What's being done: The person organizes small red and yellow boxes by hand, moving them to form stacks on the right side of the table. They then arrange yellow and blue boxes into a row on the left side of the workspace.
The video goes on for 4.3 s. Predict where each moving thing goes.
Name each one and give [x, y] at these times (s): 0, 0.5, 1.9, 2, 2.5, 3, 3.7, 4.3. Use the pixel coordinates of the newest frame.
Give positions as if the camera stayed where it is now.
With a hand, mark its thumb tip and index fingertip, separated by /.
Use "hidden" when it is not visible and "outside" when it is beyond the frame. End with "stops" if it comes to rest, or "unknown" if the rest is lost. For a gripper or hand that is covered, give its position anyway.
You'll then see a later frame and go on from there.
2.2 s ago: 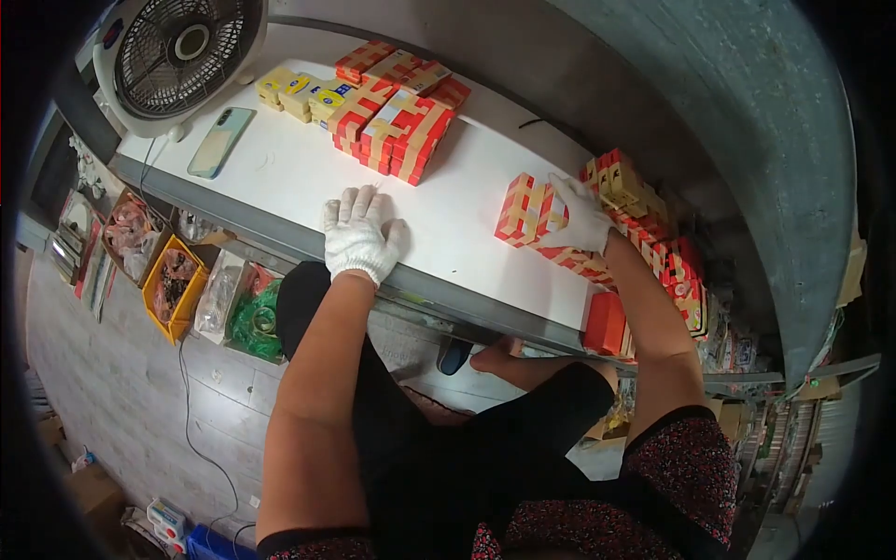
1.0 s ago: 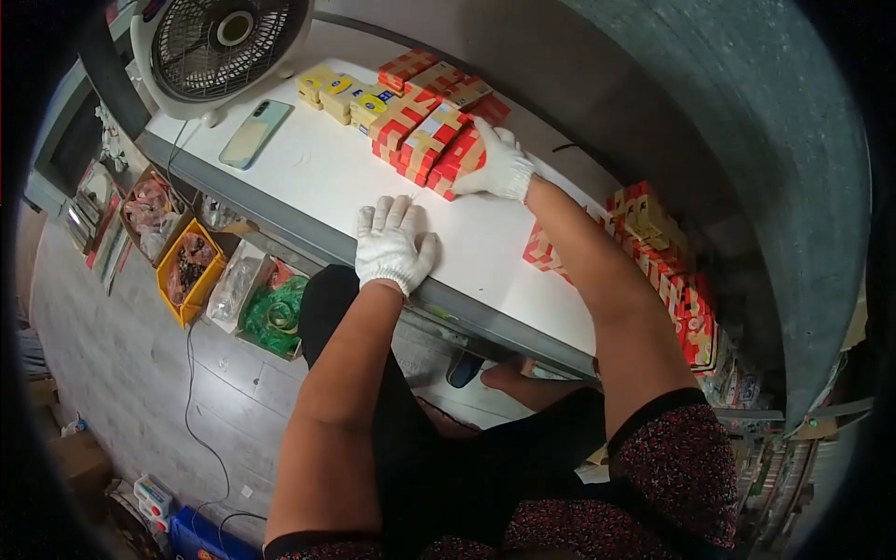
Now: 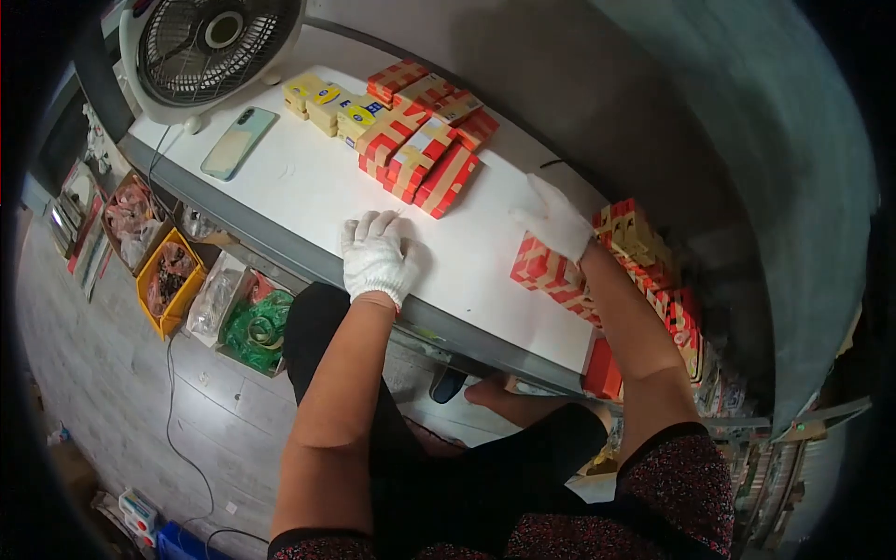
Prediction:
small red taped box: [476, 129] [463, 131] [543, 193] [537, 200] stops
small red taped box: hidden hidden [469, 129] [469, 129] [477, 131] [525, 165] [532, 187] [532, 187]
left hand: [411, 249]/[400, 222] [412, 238]/[401, 215] [385, 188]/[377, 189] [389, 189]/[379, 189] [391, 190]/[381, 188] stops
right hand: [511, 222]/[523, 186] [467, 148]/[462, 120] [540, 204]/[538, 171] [511, 177]/[520, 146] [467, 144]/[470, 114] [525, 193]/[529, 145] [519, 177]/[522, 138] [451, 129]/[458, 101]

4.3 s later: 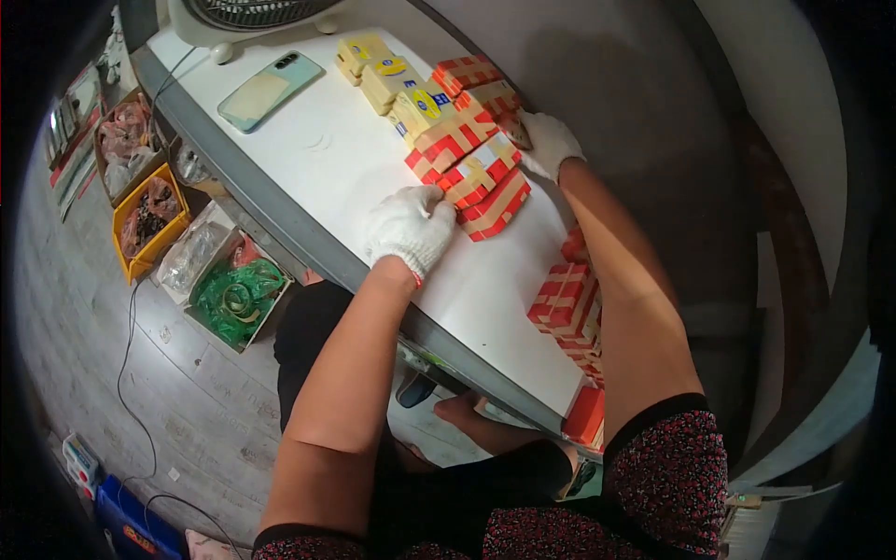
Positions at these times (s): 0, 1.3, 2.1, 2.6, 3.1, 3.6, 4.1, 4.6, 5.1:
small red taped box with label: [515, 129] [577, 240] [577, 240] [577, 240] [577, 240] [591, 223] [589, 224] hidden hidden
small red taped box: hidden [520, 128] [510, 130] [554, 220] [556, 224] [560, 231] stops
right hand: [510, 147]/[523, 118] [568, 182]/[588, 166] [506, 148]/[513, 124] [543, 205]/[559, 208] [555, 210]/[558, 201] [580, 229]/[590, 225] [576, 226]/[602, 216] [545, 212]/[549, 204] [499, 139]/[498, 122]

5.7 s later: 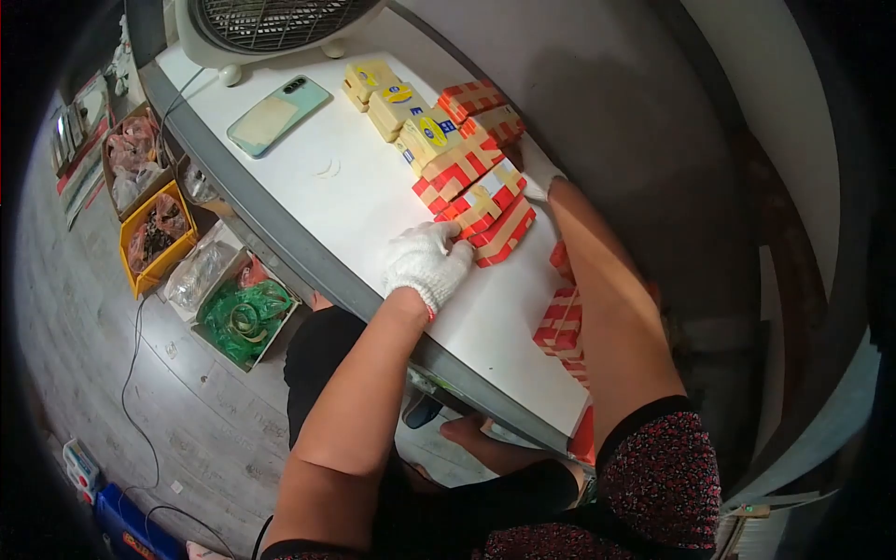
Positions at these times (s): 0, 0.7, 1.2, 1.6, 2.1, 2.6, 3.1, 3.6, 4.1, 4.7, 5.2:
red taped box with white label: [484, 197] [484, 197] [484, 197] [484, 197] [484, 197] [484, 197] [484, 197] [484, 197] [508, 225] [535, 259] [535, 299]
small red taped box: [514, 154] [516, 159] [532, 205] [533, 208] [576, 235] [575, 238] [587, 245] [587, 245] hidden hidden hidden
right hand: [504, 148]/[501, 140] [506, 160]/[512, 140] [524, 215]/[531, 214] [516, 198]/[523, 188] [567, 226]/[583, 217] [567, 225]/[567, 220] [523, 397]/[525, 378] [549, 402]/[562, 383] stops

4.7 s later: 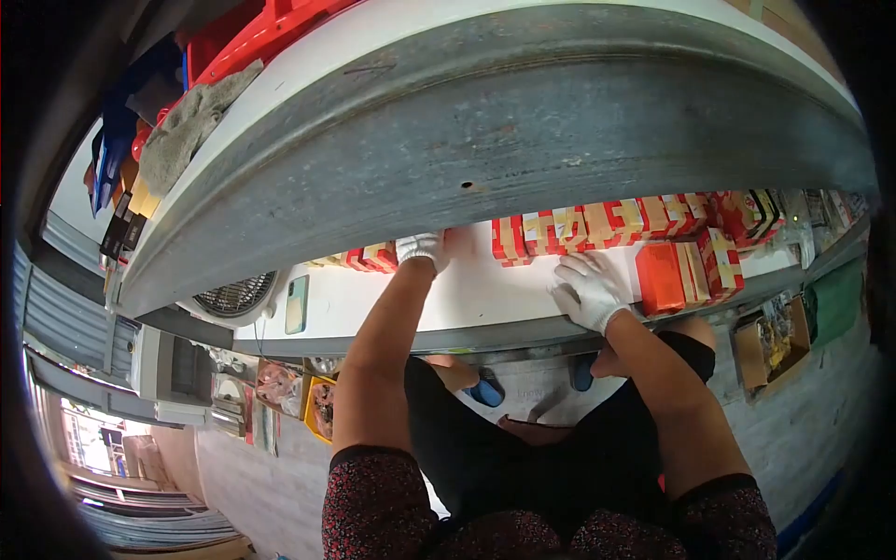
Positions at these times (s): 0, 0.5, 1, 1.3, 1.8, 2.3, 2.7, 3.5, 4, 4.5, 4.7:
red box with tan tape stripes: [409, 242] [409, 242] [416, 245] [420, 246] [427, 248] [475, 236] [476, 246] hidden hidden hidden hidden
red taped box with white label: [427, 235] [473, 246] [483, 251] [483, 251] [483, 251] hidden hidden hidden hidden hidden hidden
left hand: [459, 235]/[449, 204] [483, 232]/[466, 212] [453, 225]/[444, 206] [456, 219]/[447, 199] [437, 252]/[424, 231] [479, 224]/[461, 213] [474, 229]/[462, 222] [511, 259]/[485, 237] [512, 250]/[489, 232] [497, 257]/[472, 234] [436, 247]/[404, 219]

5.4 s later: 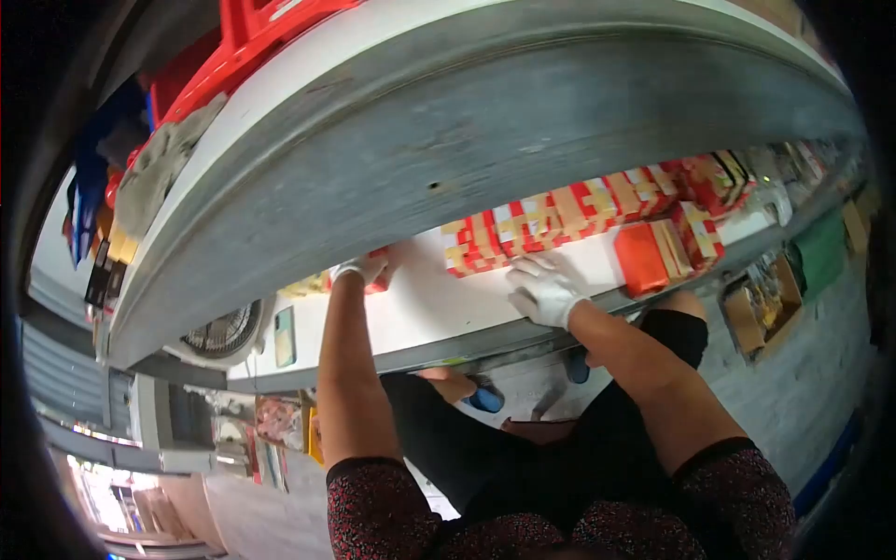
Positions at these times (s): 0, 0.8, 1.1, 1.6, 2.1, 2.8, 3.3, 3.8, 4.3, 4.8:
red box with wide tan tape: hidden hidden hidden hidden hidden [398, 271] [426, 263] stops
red box with tan tape stripes: [371, 265] [377, 264] [426, 258] [431, 258] [433, 268] [433, 268] hidden hidden hidden hidden
red box with tan tape stripes: hidden hidden [371, 280] [371, 280] [371, 280] [371, 280] [371, 280] [373, 282] [376, 284] [391, 277]
left hand: [393, 264]/[369, 219] [404, 250]/[385, 220] [441, 244]/[429, 229] [437, 247]/[430, 243] [395, 235]/[388, 215] [418, 234]/[414, 215] [426, 244]/[416, 238] [408, 231]/[399, 215] [394, 257]/[382, 239] [407, 265]/[397, 258]

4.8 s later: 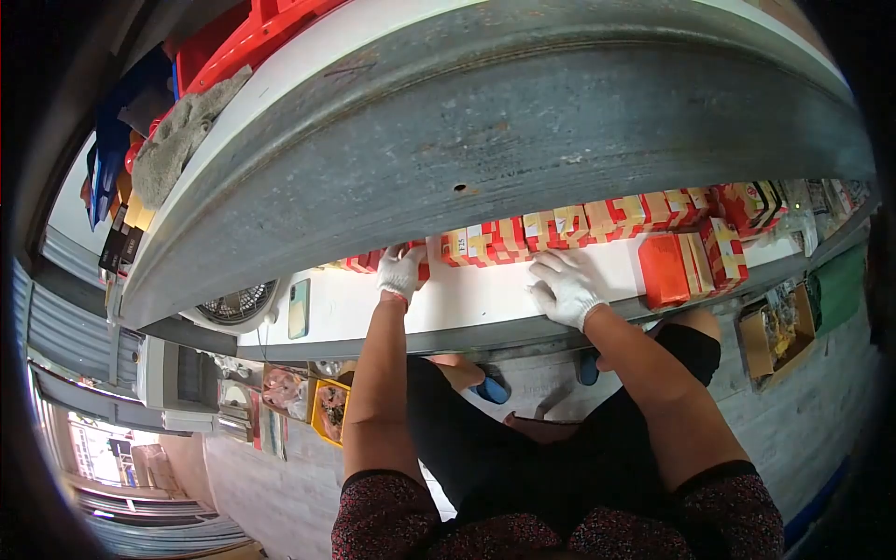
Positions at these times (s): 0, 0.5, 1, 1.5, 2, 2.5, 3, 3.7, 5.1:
red box with tan tape stripes: [412, 260] [471, 239] [478, 242] stops
red box with tan tape stripes: [364, 262] [364, 262] [361, 259] [370, 257] [446, 249] stops
red box with tan tape stripes: hidden hidden hidden hidden [369, 264] [359, 269] [367, 266] [428, 243] [426, 247]
left hand: [428, 249]/[419, 241] [484, 215]/[466, 201] [387, 223]/[373, 206] [397, 231]/[384, 216] [453, 230]/[438, 220] [382, 241]/[353, 238] [389, 256]/[362, 262] [451, 278]/[434, 264] [455, 309]/[442, 291]

